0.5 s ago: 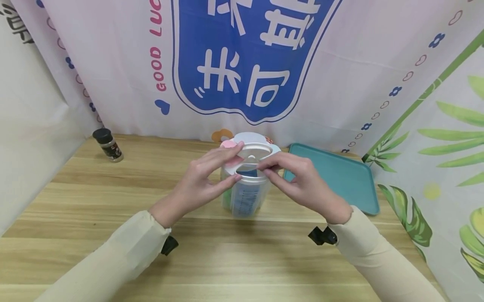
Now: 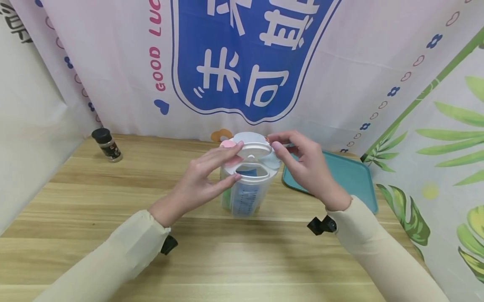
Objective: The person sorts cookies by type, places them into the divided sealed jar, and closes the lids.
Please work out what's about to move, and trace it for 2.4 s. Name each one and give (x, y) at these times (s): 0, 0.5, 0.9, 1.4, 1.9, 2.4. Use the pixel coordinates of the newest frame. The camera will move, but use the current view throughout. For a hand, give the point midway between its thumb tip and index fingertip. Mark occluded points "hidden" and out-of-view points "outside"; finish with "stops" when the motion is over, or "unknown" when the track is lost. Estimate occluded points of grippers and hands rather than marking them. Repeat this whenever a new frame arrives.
white flip lid of the jar: (254, 152) (254, 151) (254, 154) (254, 156) (253, 165) (253, 168)
left hand: (236, 163) (237, 160) (239, 151) (240, 155) (239, 165) (239, 168)
right hand: (264, 144) (259, 146) (259, 151) (258, 158) (258, 170) (258, 175)

